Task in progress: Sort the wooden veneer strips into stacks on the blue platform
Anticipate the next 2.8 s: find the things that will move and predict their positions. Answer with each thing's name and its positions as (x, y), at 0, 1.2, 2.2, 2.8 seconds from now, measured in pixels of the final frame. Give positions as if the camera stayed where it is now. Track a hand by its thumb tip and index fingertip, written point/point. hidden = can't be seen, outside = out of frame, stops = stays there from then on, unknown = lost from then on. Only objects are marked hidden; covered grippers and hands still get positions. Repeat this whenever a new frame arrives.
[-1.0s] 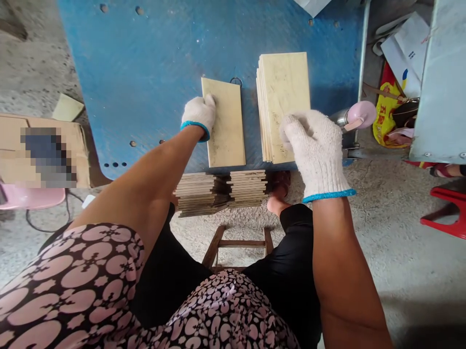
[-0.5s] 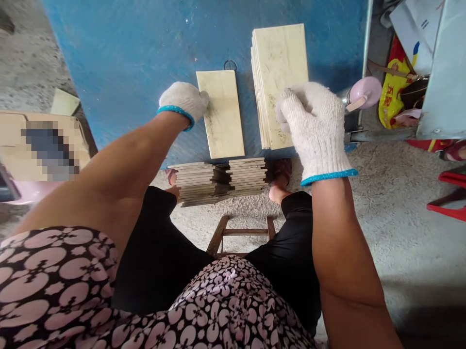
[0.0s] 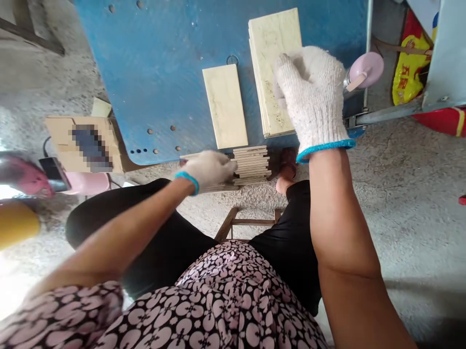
tan wooden veneer strip: hidden (241, 187) (247, 189) (190, 166)
left hand: (237, 165)/(226, 172) (252, 188)/(243, 191) (238, 195)/(231, 198) (170, 158)/(177, 164)
right hand: (274, 53)/(280, 87) (277, 56)/(289, 94) (262, 86)/(271, 112) (212, 171)/(221, 116)

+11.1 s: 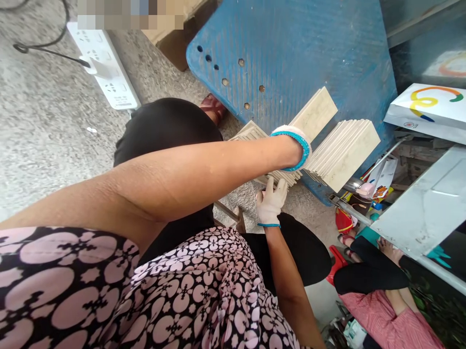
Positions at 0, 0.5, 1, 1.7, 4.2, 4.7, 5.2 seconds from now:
lightly speckled wooden veneer strip: hidden (266, 183) (266, 185) (309, 176) hidden (307, 126) (315, 134)
left hand: (287, 166)/(292, 164) (286, 164)/(290, 163) (286, 167)/(293, 163) (289, 192)/(316, 151) unknown
right hand: (260, 192)/(270, 180) (258, 193)/(257, 186) (258, 192)/(258, 188) (339, 171)/(336, 185) (374, 186)/(368, 195) unknown

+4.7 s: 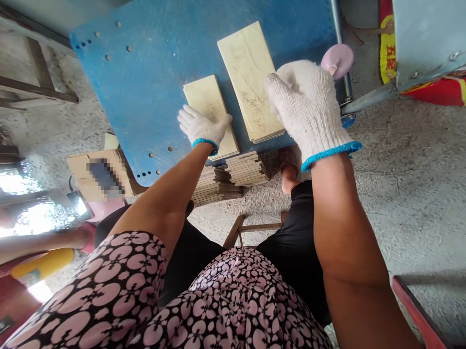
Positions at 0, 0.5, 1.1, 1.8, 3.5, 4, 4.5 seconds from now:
dark-streaked wooden veneer strip: hidden hidden hidden (250, 195) (201, 149) (205, 129) (208, 116)
left hand: (230, 118)/(187, 104) (252, 200)/(238, 176) (249, 200)/(244, 178) (250, 205)/(244, 189) (181, 132)/(189, 140) unknown

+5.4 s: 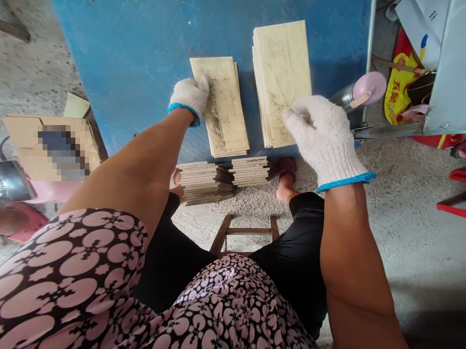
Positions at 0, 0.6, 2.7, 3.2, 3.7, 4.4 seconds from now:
speckled tan wooden veneer strip: hidden hidden (257, 193) (205, 182) (127, 154) (168, 144)
left hand: (208, 78)/(200, 96) (214, 84)/(192, 93) (258, 199)/(257, 196) (212, 159)/(220, 162) (170, 112)/(197, 117) (62, 64)/(112, 98)

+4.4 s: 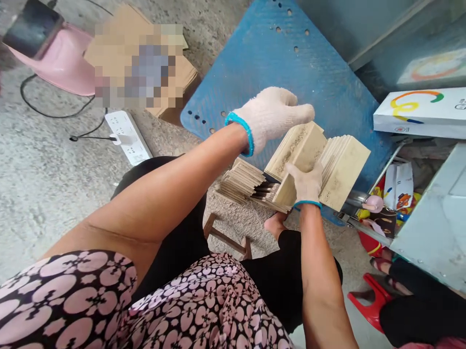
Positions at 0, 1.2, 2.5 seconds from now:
speckled tan wooden veneer strip: (300, 169) (280, 166) hidden
left hand: (312, 114)/(296, 128) (310, 121)/(301, 125) (314, 152)/(313, 140)

